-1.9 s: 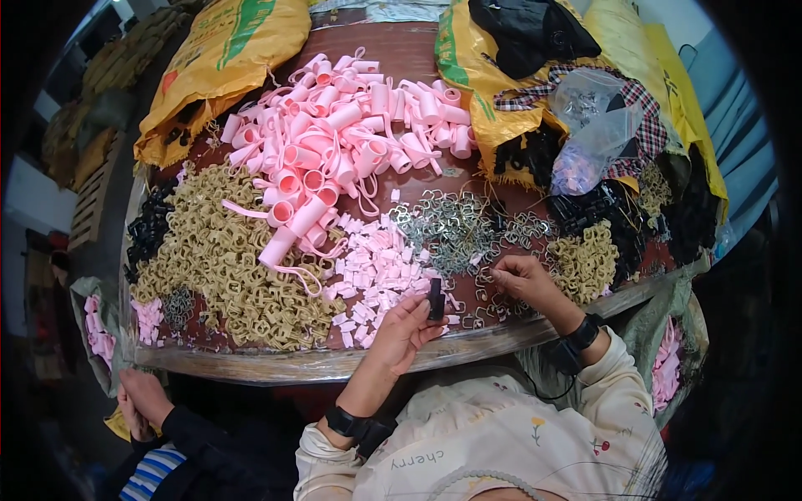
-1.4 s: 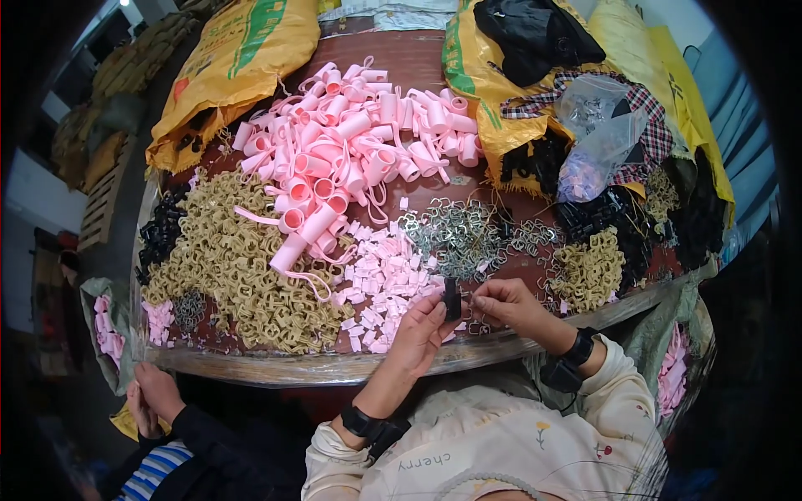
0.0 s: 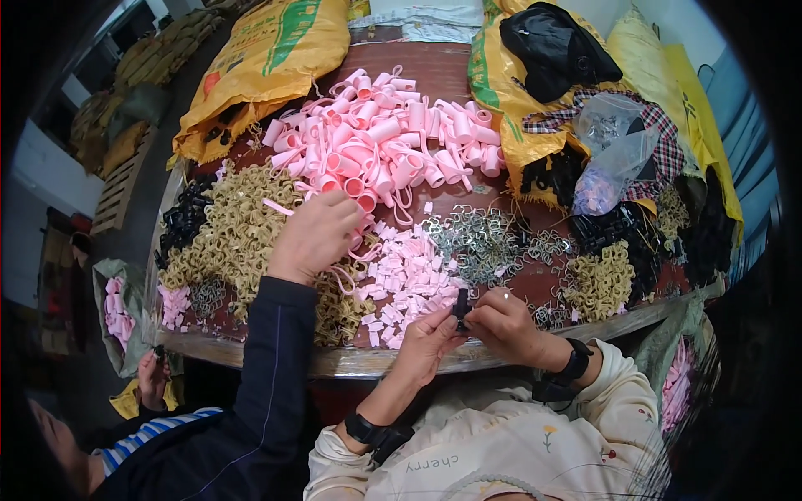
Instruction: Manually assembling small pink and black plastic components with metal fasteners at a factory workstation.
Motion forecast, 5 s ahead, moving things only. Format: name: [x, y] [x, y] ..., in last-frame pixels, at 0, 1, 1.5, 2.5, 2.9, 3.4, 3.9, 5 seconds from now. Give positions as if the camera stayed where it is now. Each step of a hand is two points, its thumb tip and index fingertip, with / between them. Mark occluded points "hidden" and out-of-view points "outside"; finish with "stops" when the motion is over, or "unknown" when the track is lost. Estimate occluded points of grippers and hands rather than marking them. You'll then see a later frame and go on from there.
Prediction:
black plastic valve body: [461, 308] [370, 314] [406, 302] [416, 305] [421, 305] [392, 302] [394, 301] [422, 306]
tan plastic collar: hidden hidden hidden [420, 318] [423, 319] [394, 312] [397, 309] [424, 316]
left hand: [451, 319]/[463, 309] [365, 331]/[368, 319] [401, 317]/[407, 302] [411, 320]/[419, 306] [417, 320]/[426, 307] [395, 315]/[401, 303] [389, 314]/[395, 305] [419, 315]/[426, 304]
right hand: [474, 321]/[477, 317] [392, 314]/[382, 305] [426, 307]/[420, 293] [428, 319]/[420, 307] [431, 317]/[425, 310] [453, 329]/[450, 319] [441, 310]/[442, 301] [430, 317]/[426, 313]

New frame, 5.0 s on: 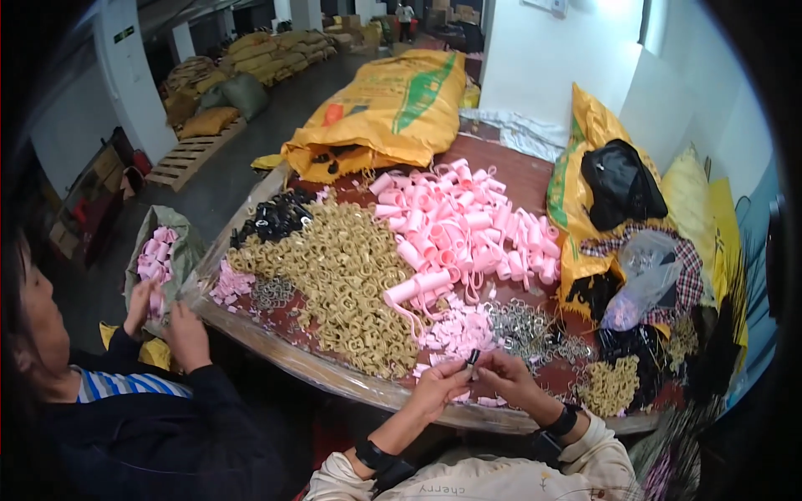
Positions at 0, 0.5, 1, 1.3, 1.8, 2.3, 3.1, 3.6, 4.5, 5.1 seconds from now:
black plastic valve body: [472, 363] [473, 363] [449, 351] [442, 345] [445, 342] [455, 351] [468, 371] [507, 389] hidden hidden
pink plastic sleeve with loop: [434, 281] [434, 281] [432, 276] [474, 290] [524, 300] [488, 347] [482, 370] [517, 397] hidden hidden
tan plastic collar: [471, 372] [457, 364] [444, 357] [439, 351] [439, 349] [444, 352] hidden hidden hidden hidden
left hand: [465, 372]/[472, 365] [468, 364]/[480, 362] [441, 355]/[450, 348] [436, 351]/[442, 342] [433, 347]/[442, 340] [441, 353]/[450, 343] [470, 374]/[472, 363] [498, 386]/[493, 357] [448, 299]/[450, 287] [462, 317]/[455, 302]
right hand: [480, 371]/[476, 368] [478, 366]/[477, 357] [438, 285]/[436, 271] [471, 299]/[476, 284] [540, 277]/[512, 280] [476, 356]/[471, 328] [470, 386]/[468, 353] [502, 416]/[492, 373] [610, 386]/[616, 372] [564, 348]/[567, 345]

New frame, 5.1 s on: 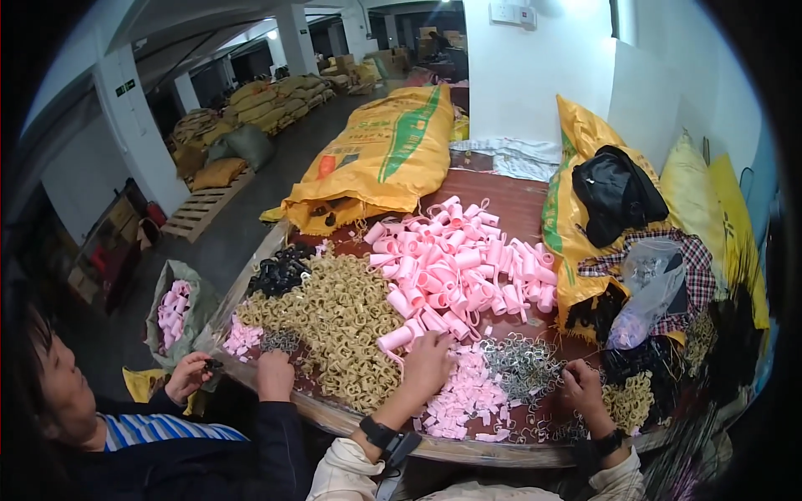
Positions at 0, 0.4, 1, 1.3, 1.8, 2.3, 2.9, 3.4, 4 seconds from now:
black plastic valve body: hidden [493, 395] [413, 394] [428, 402] [454, 403] [469, 406] [473, 384] [462, 363] [472, 394]
left hand: [455, 356]/[448, 343] [490, 407]/[492, 388] [405, 398]/[415, 388] [419, 406]/[429, 398] [444, 406]/[453, 399] [465, 409]/[469, 403] [484, 392]/[481, 386] [470, 374]/[470, 366] [483, 401]/[479, 395]
right hand: [565, 375]/[568, 372] [515, 395]/[510, 394] [485, 421]/[487, 418] [516, 416]/[520, 414] [533, 396]/[536, 391] [518, 401]/[523, 393] [475, 382]/[475, 376] [467, 375]/[475, 369] [502, 406]/[501, 408]

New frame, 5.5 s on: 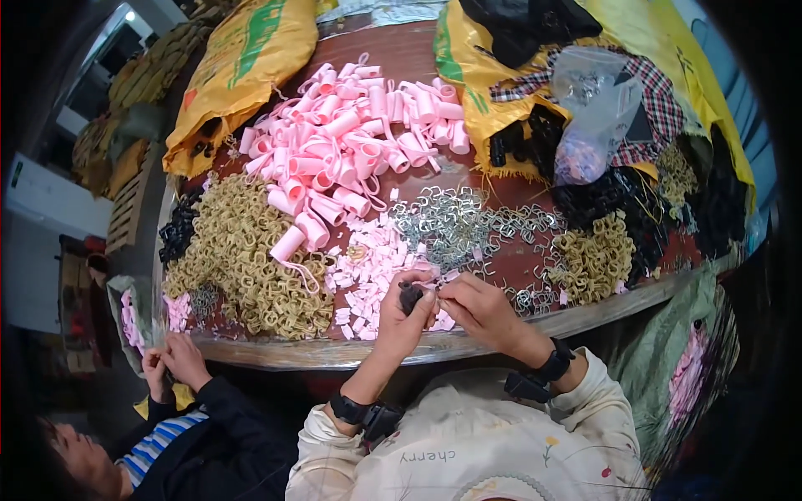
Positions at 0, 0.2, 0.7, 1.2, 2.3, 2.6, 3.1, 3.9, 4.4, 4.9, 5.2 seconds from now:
black plastic valve body: [411, 298] [413, 300] [419, 302] [425, 321] [436, 295] [434, 298] [433, 291] [453, 304] [434, 291] [410, 296] [397, 300]
left hand: [431, 293]/[426, 278] [433, 296]/[428, 281] [418, 300]/[430, 286] [414, 319]/[433, 307] [429, 302]/[441, 292] [425, 301]/[436, 292] [425, 295]/[436, 283] [440, 313]/[461, 300] [418, 297]/[445, 289] [395, 307]/[414, 295] [383, 312]/[402, 298]
right hand: [448, 304]/[447, 297] [446, 307]/[446, 301] [447, 313]/[449, 310] [434, 330]/[436, 326] [528, 241]/[530, 238] [508, 248]/[510, 258] [455, 292]/[460, 308] [464, 297]/[455, 296] [463, 306]/[460, 297] [441, 289]/[439, 294] [435, 293]/[433, 297]

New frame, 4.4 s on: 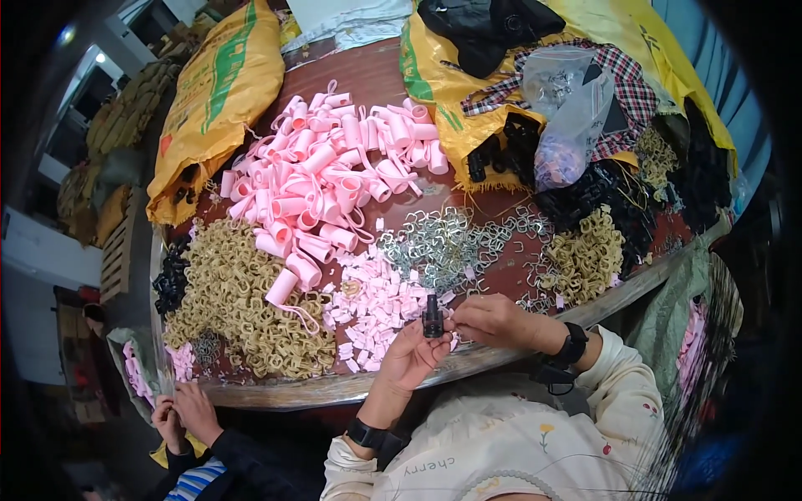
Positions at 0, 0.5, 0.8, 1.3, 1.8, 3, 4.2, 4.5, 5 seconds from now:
black plastic valve body: [432, 317] [409, 325] [397, 331] [385, 337] [385, 337] [406, 337] [366, 328] [384, 326] [389, 331]
tan plastic collar: [351, 287] [351, 287] [351, 287] [351, 287] [351, 287] [351, 287] [372, 301] [378, 333] [389, 341]
left hand: [417, 325]/[442, 313] [397, 338]/[413, 323] [385, 345]/[401, 328] [375, 351]/[392, 334] [373, 354]/[391, 335] [398, 350]/[408, 337] [364, 342]/[369, 328] [378, 343]/[383, 326] [384, 342]/[390, 329]
right hand: [462, 327]/[458, 319] [439, 316]/[438, 320] [433, 320]/[431, 323] [419, 329]/[419, 328] [417, 338]/[416, 332] [421, 347]/[422, 343] [379, 293]/[381, 294] [381, 325]/[382, 323] [426, 324]/[427, 316]

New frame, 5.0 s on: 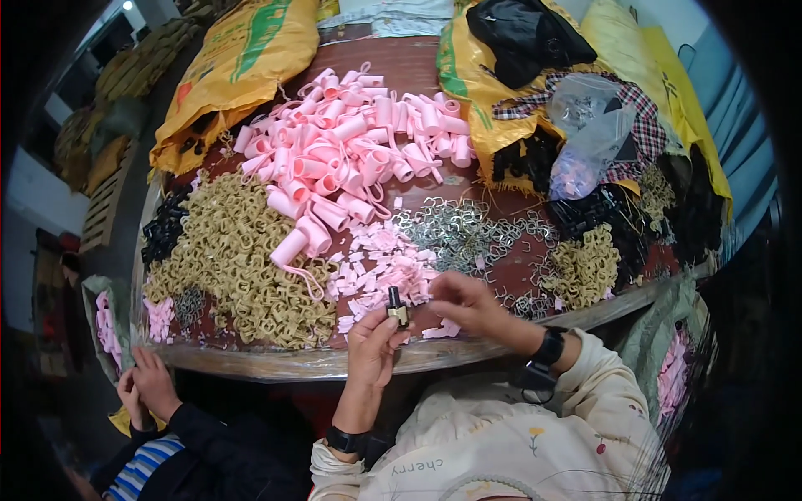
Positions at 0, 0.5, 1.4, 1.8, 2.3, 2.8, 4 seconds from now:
black plastic valve body: [396, 307] [403, 300] [425, 311] [402, 297] [351, 299] [339, 294] [397, 321]
pink plastic sleeve with loop: [289, 247] [289, 247] [289, 247] [289, 247] [297, 248] [385, 207] [418, 319]
tan plastic collar: [397, 316] [404, 307] [424, 320] [396, 310] [347, 312] hidden hidden
left hand: [390, 317]/[396, 305] [396, 309]/[404, 302] [418, 321]/[425, 309] [401, 311]/[411, 302] [351, 308]/[357, 301] [326, 309]/[333, 295] [405, 329]/[392, 295]
right hand: [437, 303]/[438, 296] [479, 266]/[483, 261] [434, 311]/[429, 301] [411, 302]/[407, 296] [307, 246]/[288, 227] [360, 238]/[356, 222] [414, 338]/[402, 304]

